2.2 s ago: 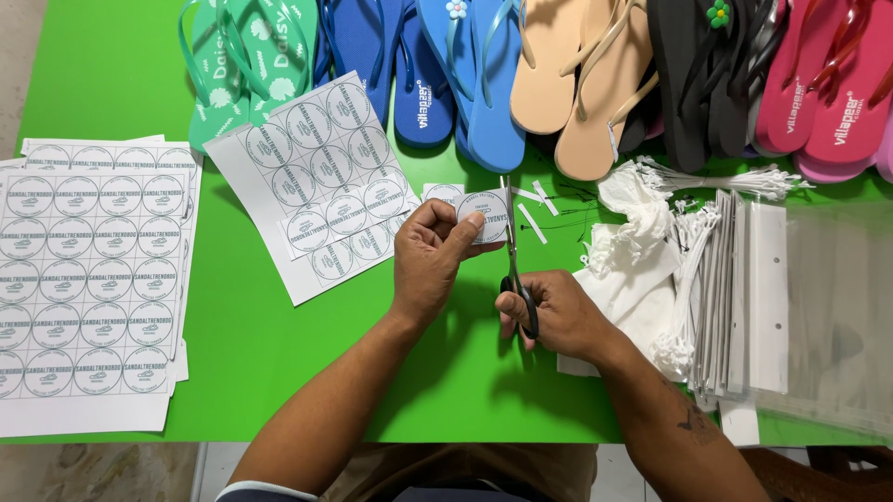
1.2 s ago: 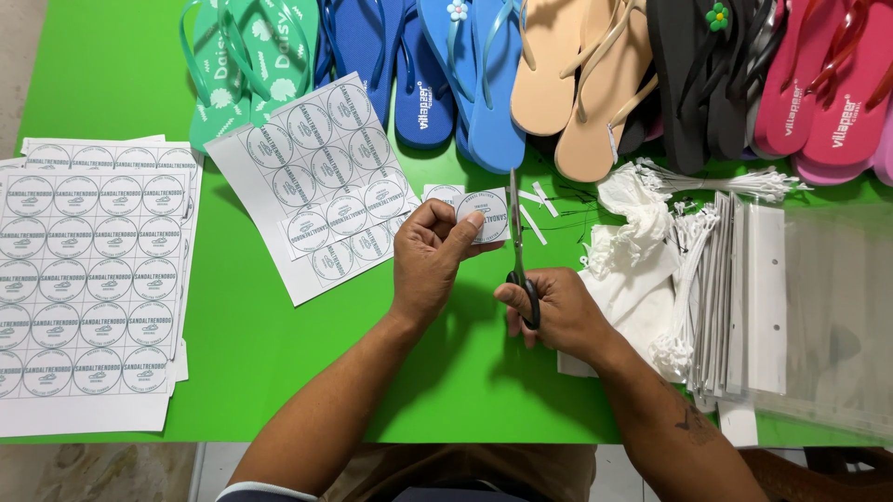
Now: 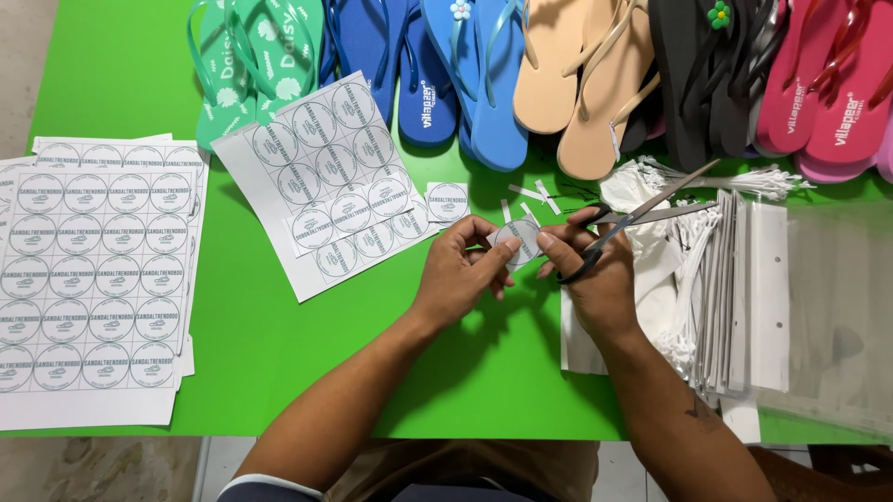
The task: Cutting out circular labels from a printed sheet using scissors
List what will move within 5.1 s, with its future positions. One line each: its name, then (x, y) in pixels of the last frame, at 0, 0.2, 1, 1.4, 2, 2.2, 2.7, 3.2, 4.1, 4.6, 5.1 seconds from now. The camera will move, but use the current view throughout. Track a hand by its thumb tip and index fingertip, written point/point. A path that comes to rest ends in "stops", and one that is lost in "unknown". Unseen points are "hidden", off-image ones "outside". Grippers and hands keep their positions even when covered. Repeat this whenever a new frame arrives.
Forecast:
black-handled scissors: (622, 223) (610, 222) (620, 213) (582, 216) (591, 207) (596, 205) (596, 206) (596, 207) (583, 211) (628, 204) (624, 205)
single square paper label: (518, 243) (517, 233) (454, 206) (454, 206) (454, 206) (454, 206) (454, 206) (454, 206) (454, 206) hidden hidden
paper strip of round labels: (352, 212) (352, 212) (352, 212) (352, 212) (352, 212) (352, 212) (343, 202) (347, 205) (483, 240) (498, 202) (493, 207)
left hand: (514, 244)/(506, 245) (512, 239)/(507, 242) (404, 175)/(385, 154) (467, 215)/(440, 194) (431, 197)/(406, 179) (381, 203)/(345, 172) (376, 219)/(349, 185) (380, 220)/(352, 191) (476, 253)/(468, 200) (421, 171)/(440, 180) (503, 218)/(498, 222)
right hand: (542, 235)/(574, 222) (536, 239)/(568, 223) (554, 225)/(584, 218) (527, 239)/(539, 226) (557, 228)/(552, 215) (574, 223)/(553, 215) (574, 228)/(550, 218) (576, 231)/(551, 219) (538, 235)/(568, 224) (572, 216)/(599, 214) (567, 220)/(595, 215)

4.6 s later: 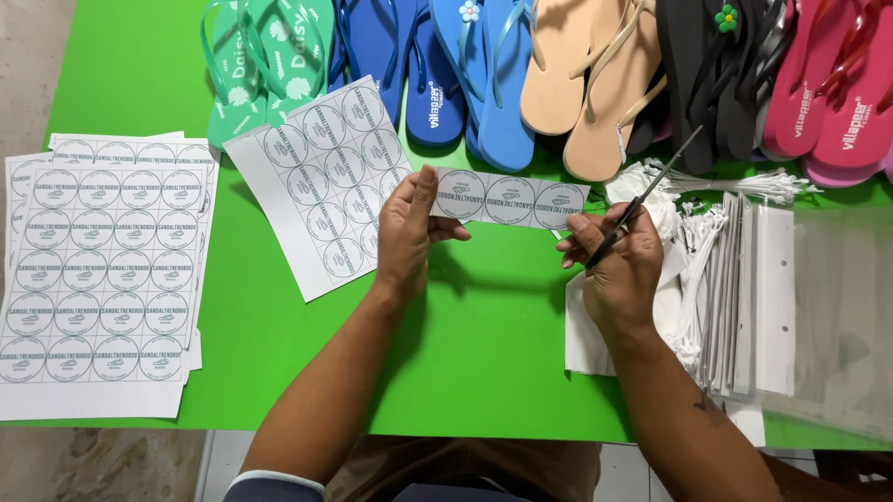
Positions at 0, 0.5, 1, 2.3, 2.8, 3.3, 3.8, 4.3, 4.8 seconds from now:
black-handled scissors: (635, 206) (631, 207) (608, 220) (510, 274) (510, 274) (514, 270) stops
paper strip of round labels: (508, 199) (502, 204) (463, 183) (416, 173) (438, 184) (451, 190) stops
left hand: (430, 171)/(448, 180) (510, 218)/(505, 222) (484, 196)/(483, 202) (450, 197)/(449, 188) (465, 203)/(458, 187) (479, 212)/(474, 200) (483, 214)/(481, 206) stops
right hand: (578, 217)/(606, 215) (573, 221)/(601, 216) (591, 241)/(538, 240) (506, 306)/(496, 331) (501, 305)/(498, 330) (501, 305)/(500, 322) stops

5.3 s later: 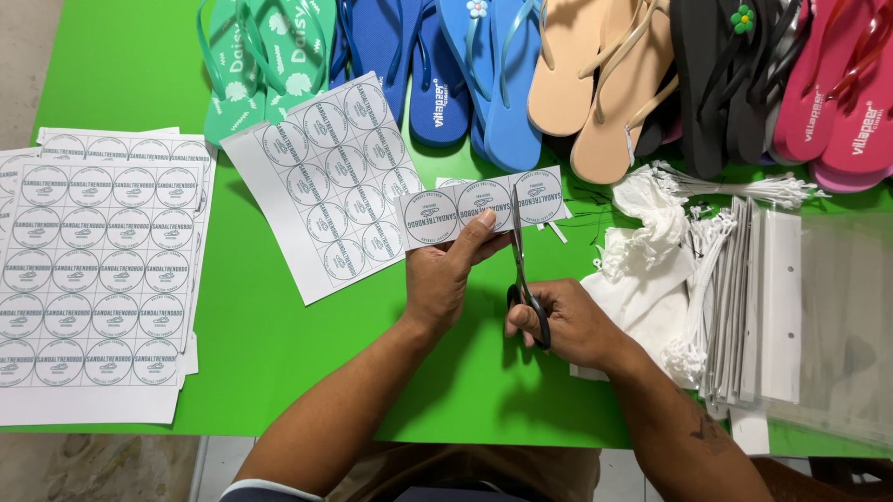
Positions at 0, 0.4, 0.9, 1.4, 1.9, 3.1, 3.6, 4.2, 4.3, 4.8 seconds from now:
paper strip of round labels: (483, 206) (482, 206) (481, 206) (479, 206) (478, 207) (474, 214) (475, 215) (476, 215) (476, 217) (458, 216)
left hand: (495, 216)/(487, 201) (494, 219)/(483, 201) (491, 217)/(482, 201) (490, 216)/(481, 201) (492, 215)/(482, 200) (493, 215)/(477, 197) (496, 219)/(480, 199) (498, 217)/(482, 197) (501, 217)/(482, 198) (486, 215)/(468, 196)
right hand: (504, 304)/(510, 331) (503, 306)/(510, 334) (501, 308)/(508, 336) (499, 306)/(511, 337) (498, 307)/(513, 336) (494, 311)/(514, 332) (496, 310)/(514, 330) (492, 305)/(513, 329) (492, 306)/(511, 330) (492, 319)/(515, 338)

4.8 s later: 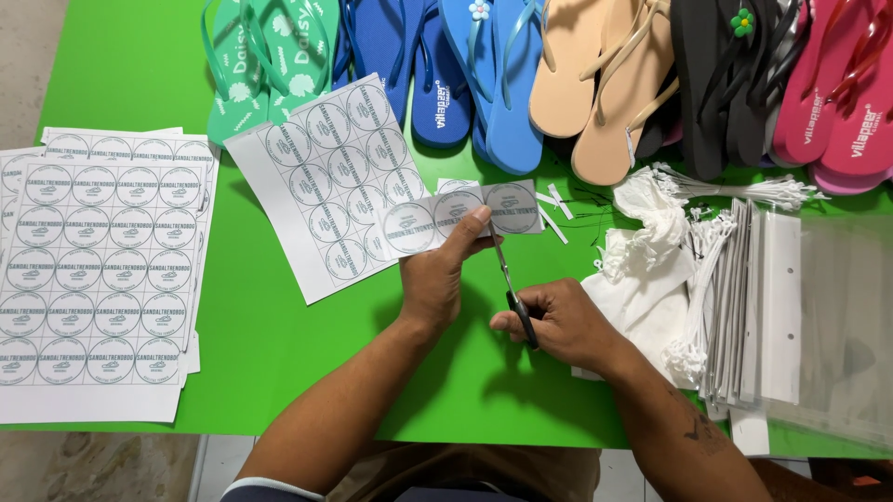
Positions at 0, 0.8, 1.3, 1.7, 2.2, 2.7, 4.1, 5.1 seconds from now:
black-handled scissors: (507, 276) (561, 238) (566, 235) (567, 236) (628, 228) (646, 242) (582, 235) (511, 285)
paper strip of round labels: (459, 216) (415, 196) (414, 198) (423, 191) (447, 201) (489, 226) (464, 186) (487, 205)
single square paper label: (511, 208) (469, 178) (459, 179) stops
left hand: (487, 215)/(469, 196) (444, 185)/(435, 194) (453, 194)/(451, 211) (456, 199)/(439, 203) (492, 215)/(492, 218) (528, 246)/(525, 209) (452, 183)/(446, 197) (473, 199)/(469, 213)
right hand: (493, 318)/(516, 337) (532, 262)/(526, 299) (534, 263)/(528, 299) (533, 266)/(528, 301) (610, 243)/(551, 248) (565, 243)/(584, 230) (584, 268)/(515, 274) (498, 322)/(509, 345)

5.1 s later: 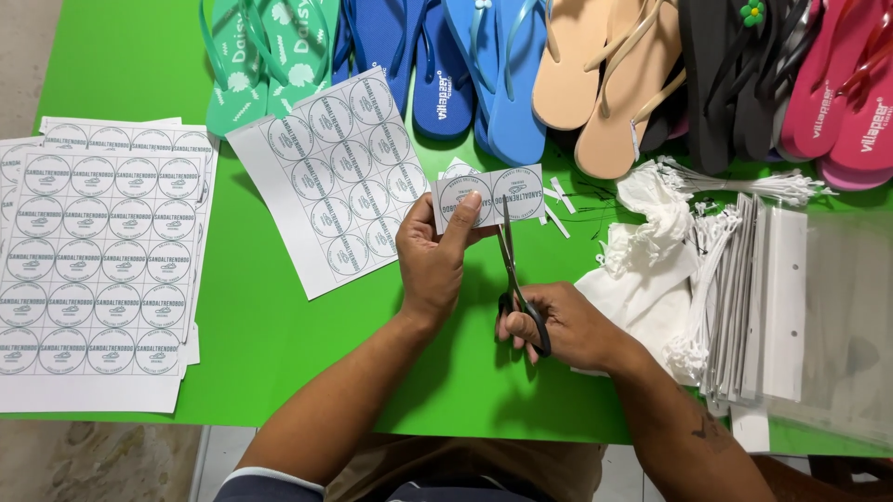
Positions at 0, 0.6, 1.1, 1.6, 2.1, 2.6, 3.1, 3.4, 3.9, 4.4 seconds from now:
paper strip of round labels: (488, 198) (500, 205) stops
left hand: (475, 192)/(470, 205) (485, 199)/(480, 211) (482, 198)/(478, 208) (486, 199)/(481, 211) stops

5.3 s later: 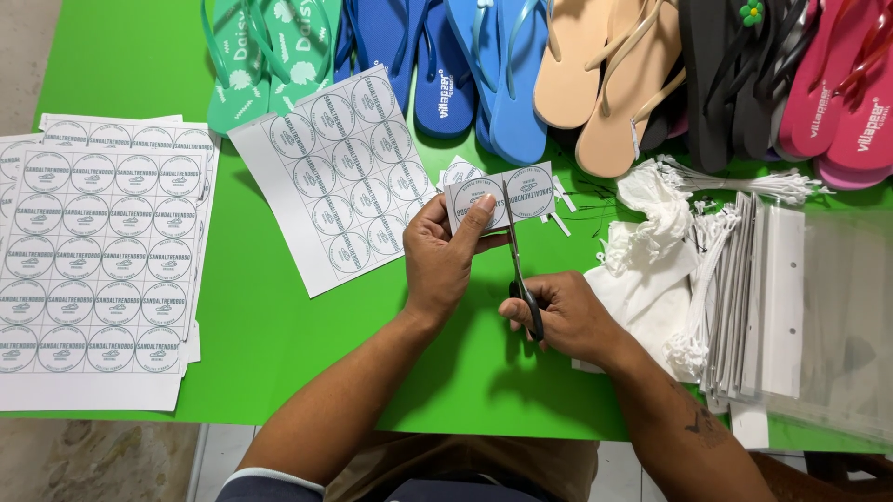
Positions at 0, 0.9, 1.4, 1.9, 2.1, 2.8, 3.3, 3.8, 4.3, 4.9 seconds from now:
paper strip of round labels: (500, 198) (494, 199) (490, 202) (489, 201) (491, 200) (495, 205) (498, 208) (497, 208) (497, 209) (448, 180)
left hand: (493, 194)/(488, 205) (488, 191)/(484, 202) (486, 186)/(480, 205) (486, 187)/(479, 208) (487, 185)/(480, 206) (487, 192)/(480, 209) (491, 196)/(484, 212) (493, 195)/(484, 205) (504, 207)/(477, 195) (455, 176)/(423, 168)

